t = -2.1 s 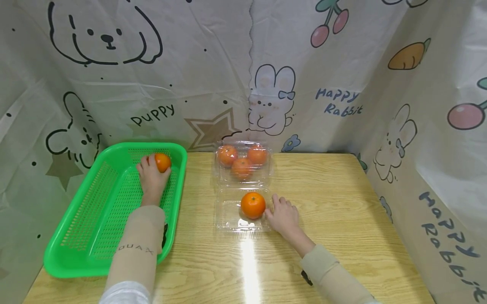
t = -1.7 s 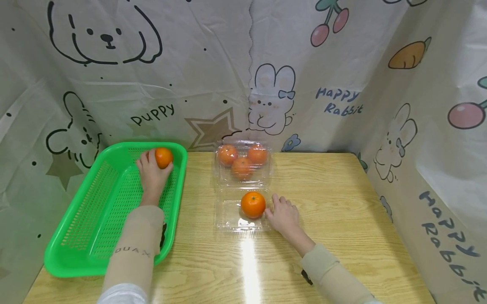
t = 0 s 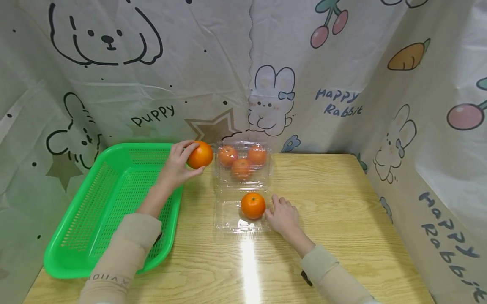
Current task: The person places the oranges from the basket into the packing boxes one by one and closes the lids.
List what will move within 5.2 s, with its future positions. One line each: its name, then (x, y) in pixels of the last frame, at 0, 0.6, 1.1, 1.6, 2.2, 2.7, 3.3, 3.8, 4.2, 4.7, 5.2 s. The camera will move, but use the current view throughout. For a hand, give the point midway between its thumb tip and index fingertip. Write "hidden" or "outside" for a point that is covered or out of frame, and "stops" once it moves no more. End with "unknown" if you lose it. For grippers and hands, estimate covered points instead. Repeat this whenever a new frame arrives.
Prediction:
orange: (199, 155) (216, 172) (226, 186) (232, 201) (232, 211) (233, 213) stops
left hand: (197, 157) (216, 173) (226, 189) (232, 201) (233, 209) (234, 212) (234, 215) (234, 215) (234, 214) (233, 193) (218, 158)

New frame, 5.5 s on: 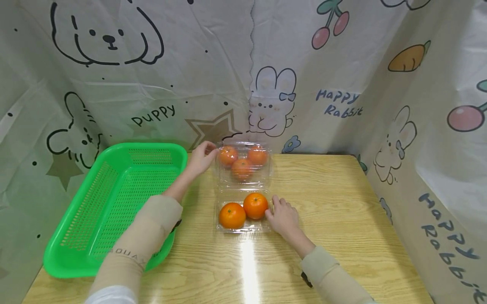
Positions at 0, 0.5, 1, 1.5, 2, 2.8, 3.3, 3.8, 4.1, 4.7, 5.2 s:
left hand: (213, 149) (213, 146) (218, 149) (220, 150) (223, 150) (222, 156) (221, 165) (222, 170) (222, 173) (223, 178) (225, 184)
right hand: (264, 205) (264, 205) (264, 205) (264, 205) (264, 205) (264, 204) (264, 204) (264, 204) (268, 199) (273, 178) (266, 182)

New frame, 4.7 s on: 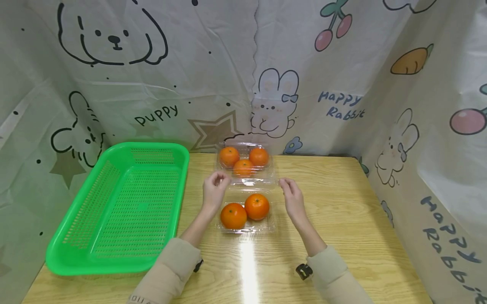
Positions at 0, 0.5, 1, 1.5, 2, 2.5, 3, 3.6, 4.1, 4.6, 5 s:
left hand: (225, 178) (227, 184) (228, 191) (229, 202) (230, 211) (230, 216) (230, 217) (217, 212) (215, 219) (217, 222) (216, 223)
right hand: (275, 179) (267, 183) (267, 189) (267, 198) (266, 206) (265, 213) (266, 215) (270, 214) (268, 221) stops

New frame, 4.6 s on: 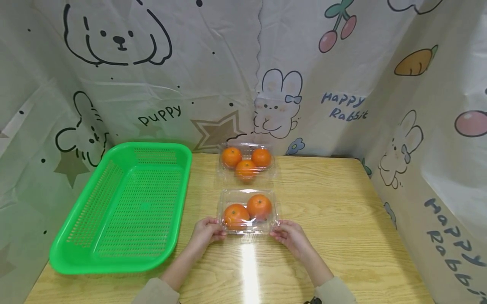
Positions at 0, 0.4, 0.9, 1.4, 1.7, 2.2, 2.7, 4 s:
left hand: (219, 222) (218, 223) (218, 222) (221, 216) (228, 218) (231, 218) (231, 212) unknown
right hand: (270, 223) (270, 223) (270, 223) (268, 217) (261, 218) (258, 219) (258, 213) unknown

